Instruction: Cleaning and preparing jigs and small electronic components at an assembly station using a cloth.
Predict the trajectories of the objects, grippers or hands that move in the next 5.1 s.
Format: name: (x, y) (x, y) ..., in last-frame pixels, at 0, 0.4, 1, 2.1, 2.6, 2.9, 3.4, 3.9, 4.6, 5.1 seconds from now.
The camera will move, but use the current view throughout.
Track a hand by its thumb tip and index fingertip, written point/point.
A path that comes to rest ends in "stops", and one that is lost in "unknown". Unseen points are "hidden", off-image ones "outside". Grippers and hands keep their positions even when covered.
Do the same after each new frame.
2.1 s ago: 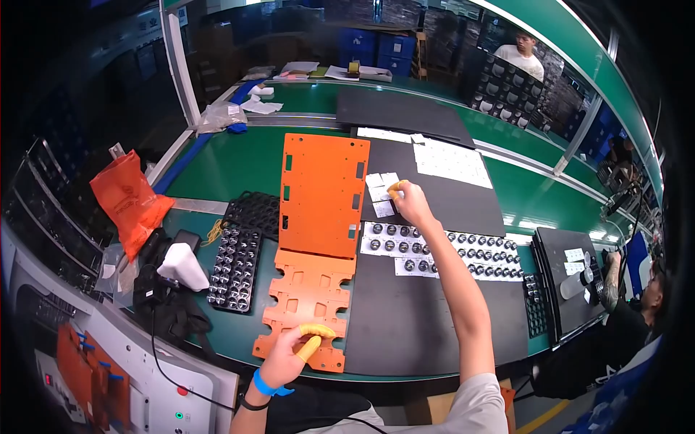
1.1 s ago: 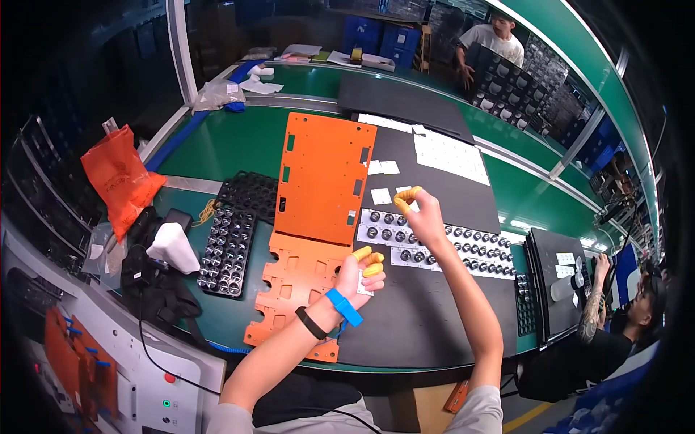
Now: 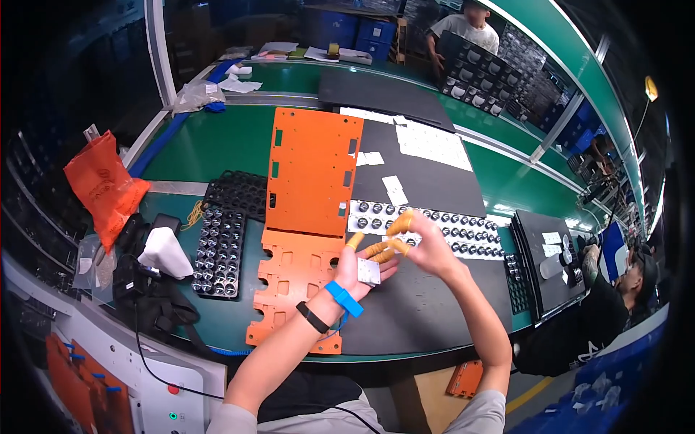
stack of small white circuit boards: (368, 271) (366, 276) (370, 277) (375, 276) (378, 282) stops
left hand: (362, 234)/(386, 244) (373, 244)/(385, 250) (374, 245)/(390, 251) (376, 248)/(389, 260) (382, 255)/(395, 266) stops
right hand: (394, 235)/(396, 229) (397, 190)/(409, 190) (403, 186)/(406, 186) (377, 169)/(385, 170) (364, 154)/(376, 157) (380, 160)/(388, 163) (384, 152)/(392, 160) (379, 166)/(389, 172) (387, 164)/(392, 159) (366, 150)/(375, 147)

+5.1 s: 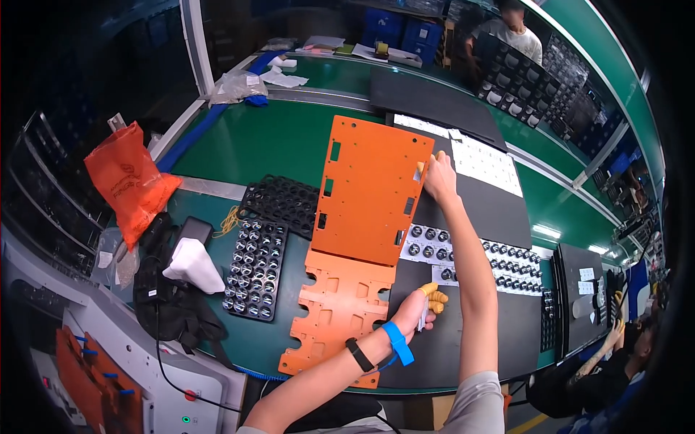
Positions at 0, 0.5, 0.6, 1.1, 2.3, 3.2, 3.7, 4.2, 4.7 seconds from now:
stack of small white circuit boards: (424, 314) (420, 311) (421, 311) (424, 310) (420, 309) (409, 311) (346, 334) (245, 363) (249, 371)
left hand: (434, 285)/(445, 299) (431, 281)/(443, 295) (431, 281)/(443, 295) (433, 282)/(445, 296) (428, 280)/(442, 293) (408, 277)/(432, 280) (333, 303)/(356, 311) (226, 341)/(240, 330) (225, 346)/(254, 335)
right hand: (421, 165)/(429, 162) (426, 176)/(433, 177) (429, 179)/(435, 181) (426, 182)/(433, 185) (427, 183)/(433, 183) (431, 300)/(441, 300) (335, 313)/(353, 312) (248, 306)/(263, 296) (250, 301)/(265, 292)

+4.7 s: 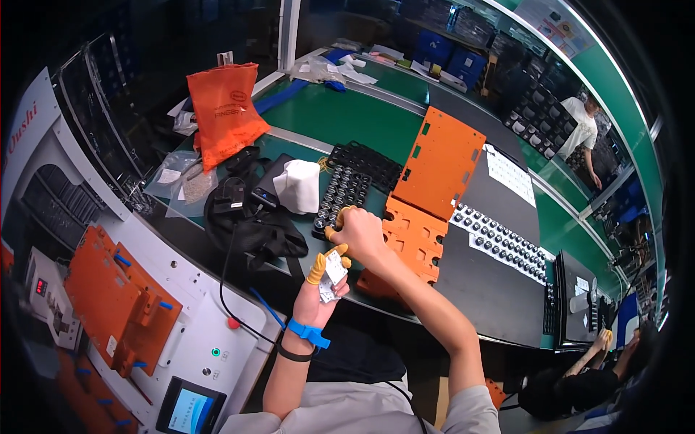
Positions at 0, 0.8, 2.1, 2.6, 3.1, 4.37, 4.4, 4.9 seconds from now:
stack of small white circuit boards: (329, 284) (348, 290) (403, 321) (392, 318) (364, 302) (337, 296) (339, 296) (355, 300)
small white square circuit board: (336, 266) (373, 283) hidden (435, 238) stops
small white square circuit board: hidden hidden hidden hidden hidden (348, 273) (350, 273) (376, 281)
small black round lens: (338, 227) (378, 272) (471, 252) hidden hidden hidden hidden hidden
small black round lens: hidden hidden hidden hidden hidden (362, 258) (362, 265) (378, 281)
left hand: (316, 255)/(342, 250) (365, 282)/(363, 258) (409, 298)/(428, 309) (399, 302)/(415, 300) (365, 298)/(376, 277) (330, 271)/(352, 263) (332, 271)/(352, 262) (359, 284)/(364, 263)
right hand: (330, 230)/(343, 226) (381, 279)/(380, 269) (457, 248)/(460, 247) (438, 238)/(446, 250) (437, 236)/(451, 244) (363, 258)/(367, 245) (365, 269)/(366, 254) (384, 287)/(377, 273)

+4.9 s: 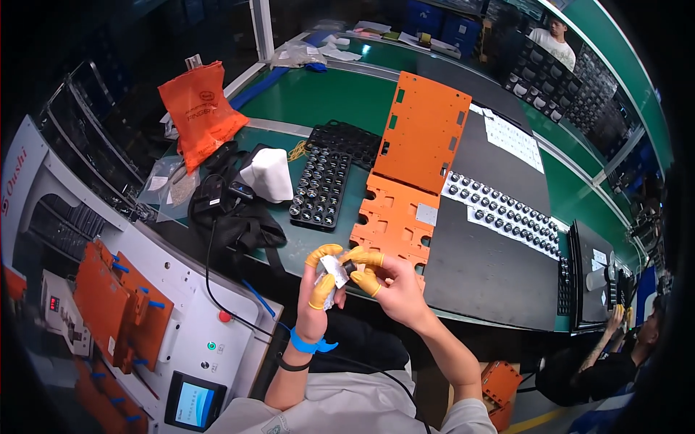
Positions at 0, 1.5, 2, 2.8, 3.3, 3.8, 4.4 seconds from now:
stack of small white circuit boards: (326, 289) (358, 293) (335, 285) (292, 279) (299, 284) (301, 291) (324, 305)
small white square circuit board: (335, 270) (437, 244) (420, 239) stops
small white square circuit board: hidden hidden hidden (294, 271) (304, 278) (320, 283) (347, 296)
small black round lens: hidden hidden hidden (328, 200) (323, 194) (344, 279) (354, 294)
left hand: (326, 272)/(335, 249) (353, 277)/(370, 261) (321, 268)/(343, 253) (283, 275)/(297, 252) (294, 286)/(307, 256) (335, 302)/(319, 261) (369, 317)/(349, 272)
right hand: (355, 274)/(349, 258) (440, 245)/(444, 245) (425, 238)/(430, 257) (321, 205)/(332, 197) (316, 195)/(326, 189) (348, 286)/(343, 269) (361, 302)/(359, 278)

